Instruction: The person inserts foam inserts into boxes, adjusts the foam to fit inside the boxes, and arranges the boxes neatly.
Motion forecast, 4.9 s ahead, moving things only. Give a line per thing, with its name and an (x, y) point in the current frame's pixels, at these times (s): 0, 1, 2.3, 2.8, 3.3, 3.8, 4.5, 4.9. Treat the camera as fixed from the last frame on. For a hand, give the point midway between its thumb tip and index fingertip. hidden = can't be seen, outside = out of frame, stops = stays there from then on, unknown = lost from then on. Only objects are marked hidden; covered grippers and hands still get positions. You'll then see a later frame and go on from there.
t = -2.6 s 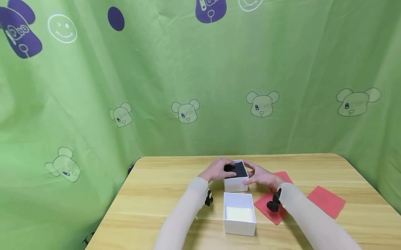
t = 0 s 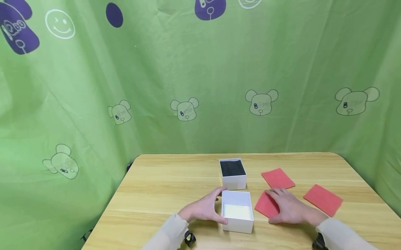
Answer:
red foam sheet: (271, 206) (274, 206) (264, 193) (248, 200) (239, 204) stops
right hand: (274, 203) (279, 204) (268, 191) (252, 198) (245, 203) (241, 202) stops

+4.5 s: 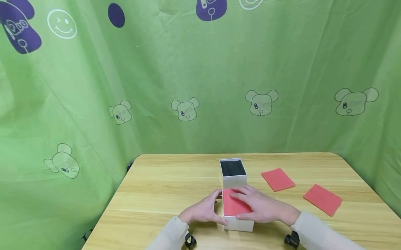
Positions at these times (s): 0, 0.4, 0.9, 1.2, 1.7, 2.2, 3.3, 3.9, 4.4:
right hand: (241, 203) (240, 202) (242, 200) (251, 200) (252, 202) stops

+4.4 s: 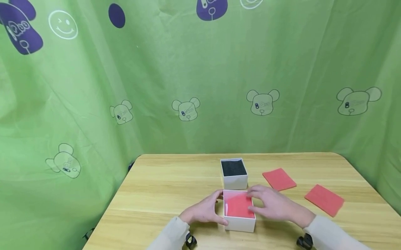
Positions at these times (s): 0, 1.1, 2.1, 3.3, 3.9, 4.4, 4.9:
red foam sheet: (325, 200) (325, 200) (325, 200) (323, 199) (323, 199) (305, 193) (281, 191)
right hand: (255, 201) (255, 203) (269, 187) (316, 193) (320, 193) (301, 190) (279, 188)

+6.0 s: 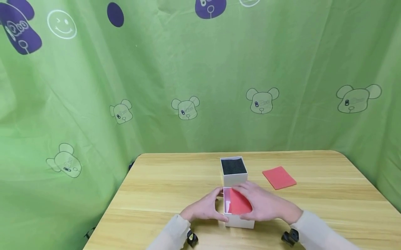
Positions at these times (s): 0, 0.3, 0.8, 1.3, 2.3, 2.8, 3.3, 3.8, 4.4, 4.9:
right hand: (244, 200) (241, 200) (239, 199) (238, 198) (251, 197) (256, 198) (257, 201) (254, 200) (247, 200) (242, 200)

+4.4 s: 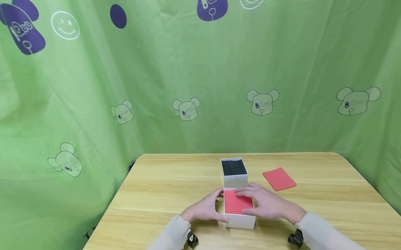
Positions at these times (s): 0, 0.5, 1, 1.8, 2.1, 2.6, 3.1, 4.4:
right hand: (247, 201) (243, 201) (251, 202) (251, 201) (252, 201) (264, 186) (278, 179) (281, 179)

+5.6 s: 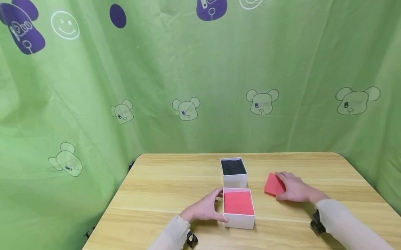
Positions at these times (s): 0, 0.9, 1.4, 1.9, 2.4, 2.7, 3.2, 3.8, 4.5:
red foam sheet: (278, 185) (274, 185) (270, 186) (260, 192) (248, 199) (241, 201) (238, 201) (238, 201) hidden
right hand: (284, 184) (279, 183) (275, 184) (265, 189) (254, 197) (249, 199) (245, 200) (243, 199) unknown

